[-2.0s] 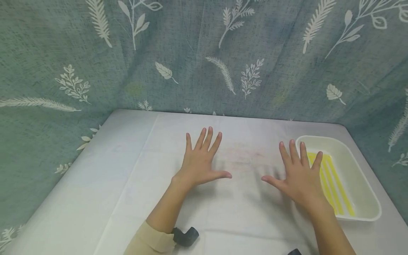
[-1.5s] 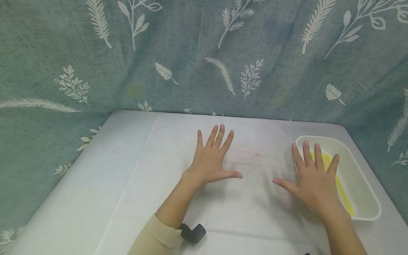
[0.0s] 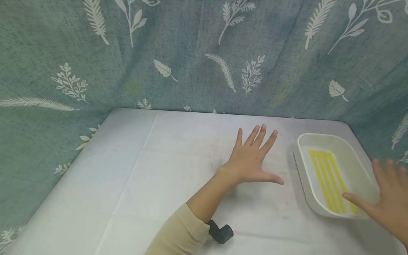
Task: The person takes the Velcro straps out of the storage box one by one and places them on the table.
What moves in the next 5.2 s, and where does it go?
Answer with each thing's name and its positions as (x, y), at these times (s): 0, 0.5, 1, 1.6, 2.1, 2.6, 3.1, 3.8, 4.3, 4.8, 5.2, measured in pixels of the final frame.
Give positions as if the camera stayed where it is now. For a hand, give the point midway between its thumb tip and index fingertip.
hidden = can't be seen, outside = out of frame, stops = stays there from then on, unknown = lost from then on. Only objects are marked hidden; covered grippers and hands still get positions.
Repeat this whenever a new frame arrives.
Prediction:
white plastic storage box: (337, 175) (337, 175) (337, 175) (339, 177) (338, 177) (336, 176) (332, 174) (321, 172) (314, 170) (306, 168) (299, 166)
left hand: (271, 155) (289, 162) (307, 169) (310, 178) (307, 181) (305, 179) (300, 179) (290, 177) (282, 174) (274, 173) (268, 171)
right hand: (349, 175) (365, 179) (365, 186) (358, 186) (356, 191) (355, 189) (350, 189) (339, 187) (331, 184) (324, 182) (317, 180)

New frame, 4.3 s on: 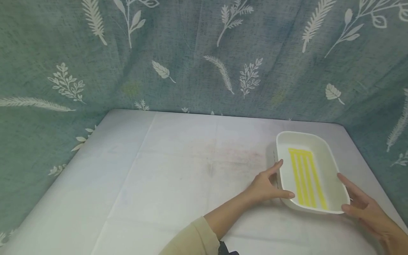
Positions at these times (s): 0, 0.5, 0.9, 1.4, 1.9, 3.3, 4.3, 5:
white plastic storage box: (311, 171) (303, 170) (297, 168) (291, 167) (286, 167) (270, 165) (258, 164) (248, 164)
left hand: (279, 176) (272, 175) (265, 173) (259, 172) (254, 173) (238, 171) (226, 170) (216, 171)
right hand: (328, 186) (321, 184) (314, 182) (307, 181) (302, 180) (285, 178) (272, 178) (264, 179)

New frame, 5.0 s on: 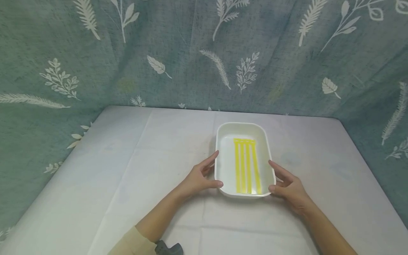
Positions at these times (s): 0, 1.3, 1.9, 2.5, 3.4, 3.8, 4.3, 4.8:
left hand: (213, 167) (207, 167) (204, 158) (203, 134) (234, 127) (242, 132) (244, 139) (243, 148)

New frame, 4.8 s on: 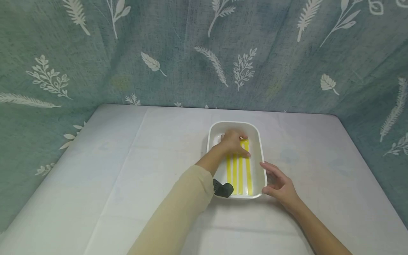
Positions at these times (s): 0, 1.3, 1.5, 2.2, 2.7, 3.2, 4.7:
yellow Velcro strap: (248, 166) (255, 156) (255, 154) (254, 146) (248, 139) (234, 136) (189, 160)
left hand: (241, 146) (250, 134) (253, 132) (249, 128) (240, 121) (228, 117) (187, 143)

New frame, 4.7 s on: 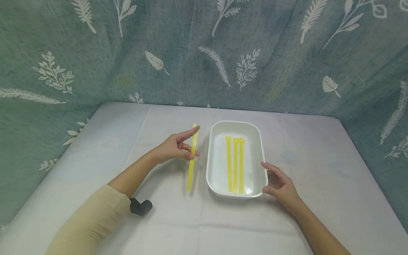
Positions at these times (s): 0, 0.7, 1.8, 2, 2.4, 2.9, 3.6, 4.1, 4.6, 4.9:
left hand: (189, 142) (190, 149) (189, 153) (189, 153) (190, 148) (195, 136) (206, 123) (223, 119) (235, 126) (237, 131)

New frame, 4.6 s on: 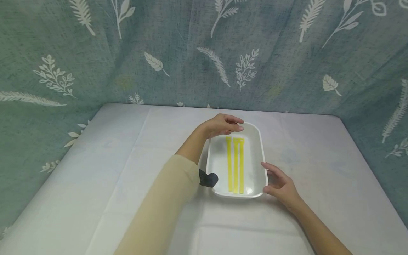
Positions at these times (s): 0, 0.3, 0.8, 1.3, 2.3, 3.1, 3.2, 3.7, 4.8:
yellow Velcro strap: (242, 166) (242, 166) (242, 166) (242, 166) (247, 161) (247, 153) (247, 150) (248, 147) (229, 139)
left hand: (235, 126) (237, 132) (236, 139) (236, 144) (242, 139) (246, 128) (247, 129) (246, 127) (225, 119)

